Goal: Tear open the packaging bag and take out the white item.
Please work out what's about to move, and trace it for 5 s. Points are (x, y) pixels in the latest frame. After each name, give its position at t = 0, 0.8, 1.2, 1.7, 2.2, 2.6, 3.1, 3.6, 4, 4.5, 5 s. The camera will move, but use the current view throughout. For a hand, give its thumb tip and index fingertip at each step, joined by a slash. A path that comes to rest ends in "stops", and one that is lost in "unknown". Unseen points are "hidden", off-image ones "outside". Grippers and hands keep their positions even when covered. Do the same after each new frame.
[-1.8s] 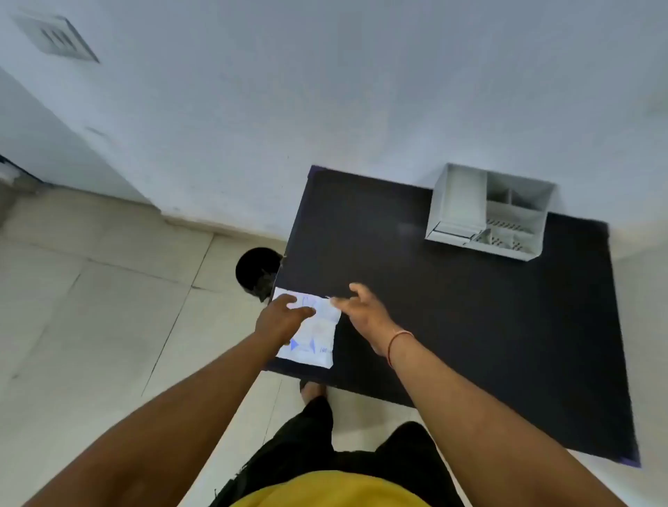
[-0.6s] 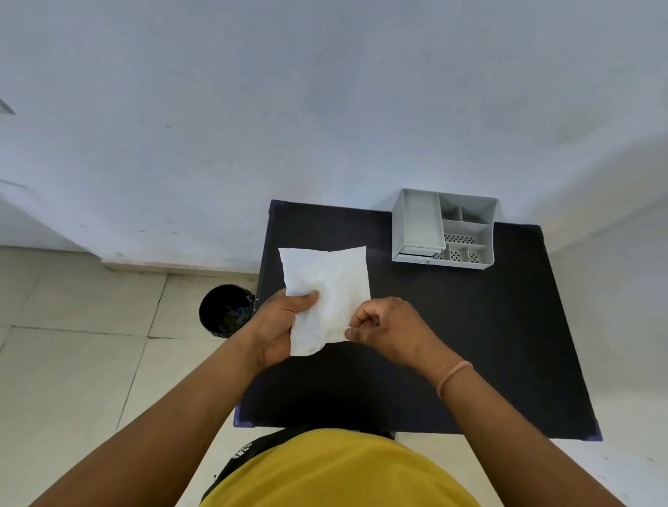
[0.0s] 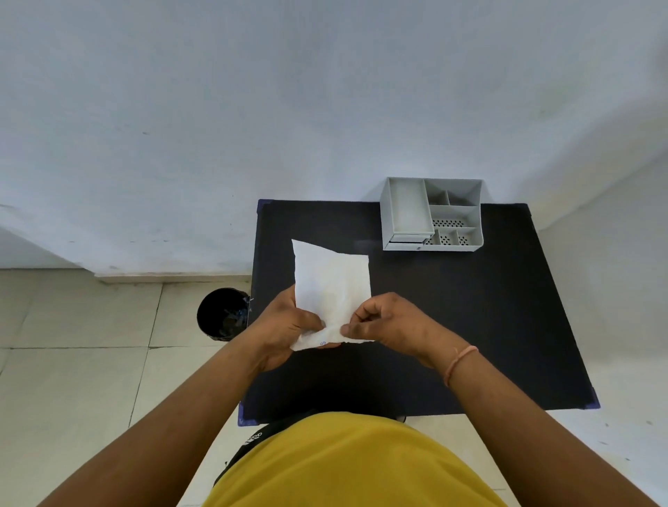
white packaging bag with blue print: (331, 295) (341, 327) (343, 323) (342, 321) (339, 313) (348, 319) (382, 308) (430, 333) (459, 331) (443, 320) (432, 309)
left hand: (328, 324)/(328, 287) (347, 345)/(351, 320) (343, 358)/(352, 326) (339, 353)/(345, 326) (341, 336)/(340, 314) (312, 289)/(332, 320) (412, 311)/(379, 286) (418, 304)/(422, 303) (451, 323)/(439, 300) (426, 325)/(426, 297) (448, 330)/(408, 290)
right hand: (344, 329)/(350, 331) (362, 358)/(357, 357) (364, 366)/(355, 366) (357, 354)/(353, 360) (356, 348)/(353, 348) (368, 321)/(369, 317) (385, 318)/(393, 309) (436, 318)/(439, 306) (457, 316)/(457, 297) (460, 315)/(465, 295) (443, 306)/(445, 311)

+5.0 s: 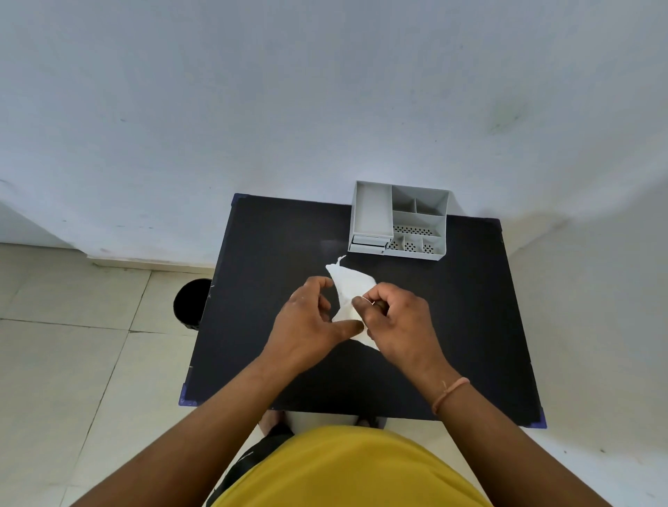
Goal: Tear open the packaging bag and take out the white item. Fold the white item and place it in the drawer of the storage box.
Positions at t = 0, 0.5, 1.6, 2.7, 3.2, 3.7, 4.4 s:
white packaging bag with blue print: (351, 300) (351, 318) (293, 309) (262, 329) (257, 325) stops
white folded gloves: hidden hidden (352, 320) (347, 319) (348, 311) (389, 316) (425, 290)
left hand: (360, 320)/(332, 281) (320, 290)/(323, 284) (258, 290)/(269, 296) (233, 305)/(236, 315) (318, 280)/(340, 301) (375, 299)/(379, 284) (432, 281)/(439, 279)
right hand: (358, 297)/(363, 303) (376, 294)/(385, 304) (312, 333)/(306, 300) (362, 328)/(369, 314) (350, 331)/(355, 320) (435, 292)/(399, 290) (434, 293)/(453, 255)

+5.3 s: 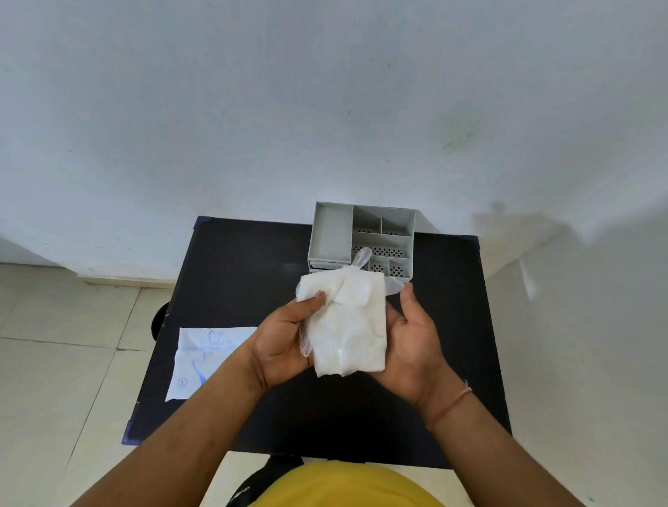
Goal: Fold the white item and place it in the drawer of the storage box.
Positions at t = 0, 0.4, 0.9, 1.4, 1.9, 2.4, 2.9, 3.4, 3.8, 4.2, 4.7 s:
white folded gloves: (345, 320) (326, 329) (333, 324) (343, 329) (366, 350) (362, 345) (396, 311) (373, 305) (355, 302) (327, 289) (325, 285)
small gray storage box drawer: (326, 268) (326, 268) (326, 268) (326, 268) (326, 268) (326, 268) (330, 268) (326, 274) (321, 281) (317, 268) (317, 268)
left hand: (328, 299)/(348, 299) (317, 307)/(330, 295) (316, 331)/(318, 297) (322, 314)/(329, 306) (355, 334)/(352, 319) (356, 332)/(343, 319) (320, 269)/(324, 270) (315, 287)/(319, 292) (306, 296)/(308, 309) (311, 295)/(310, 289) (310, 290)/(311, 269)
right hand: (398, 285)/(349, 285) (333, 303)/(330, 301) (338, 333)/(342, 296) (403, 312)/(364, 304) (376, 315)/(366, 317) (367, 328)/(364, 322) (402, 303)/(400, 291) (380, 298)/(380, 288) (358, 293)/(359, 287) (337, 282)/(339, 281) (331, 284)/(337, 273)

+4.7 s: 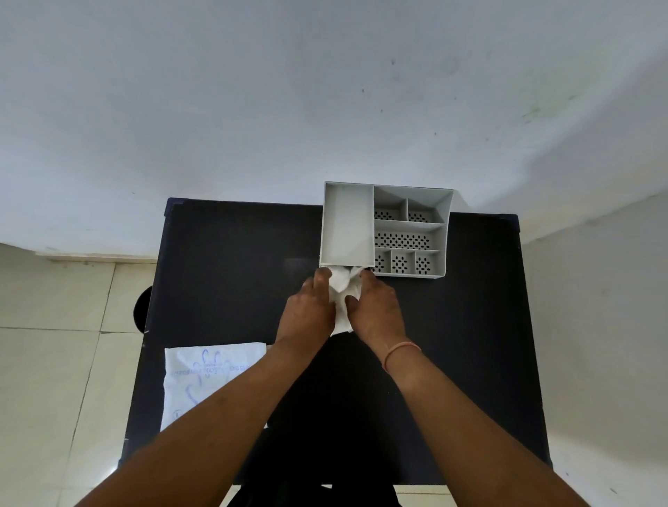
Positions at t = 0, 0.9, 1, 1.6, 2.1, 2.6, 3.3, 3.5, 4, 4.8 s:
white folded gloves: (343, 298) (340, 304) (340, 303) (347, 298) (346, 294) (345, 292) (345, 293) (345, 286) (342, 280) hidden
small gray storage box drawer: (343, 302) (343, 302) (343, 302) (343, 302) (343, 302) (343, 302) (347, 298) (346, 292) (342, 285) (344, 270)
left hand: (325, 304)/(324, 277) (328, 308)/(329, 284) (331, 306)/(331, 283) (326, 314)/(337, 274) (337, 319)/(355, 281) (349, 328)/(339, 310) (330, 325)/(334, 303) (329, 309)/(332, 293) (326, 299)/(325, 274) (325, 275)/(328, 267)
right hand: (353, 298)/(358, 281) (352, 320)/(337, 274) (347, 313)/(337, 276) (354, 311)/(356, 278) (349, 312)/(351, 271) (352, 308)/(360, 267) (350, 340)/(359, 293) (359, 318)/(359, 279) (358, 309)/(354, 279) (368, 281)/(378, 266)

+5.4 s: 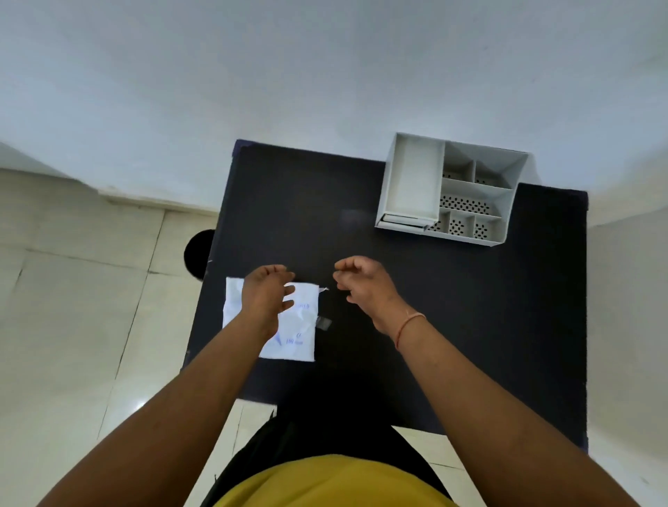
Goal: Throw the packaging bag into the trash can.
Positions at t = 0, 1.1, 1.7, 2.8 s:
white packaging bag with blue print: (284, 322) (43, 425) outside (194, 241)
left hand: (286, 276)/(287, 271) (43, 383)/(63, 366) outside (175, 233)/(179, 230)
right hand: (339, 277)/(336, 269) (59, 356)/(69, 377) outside (200, 251)/(208, 248)

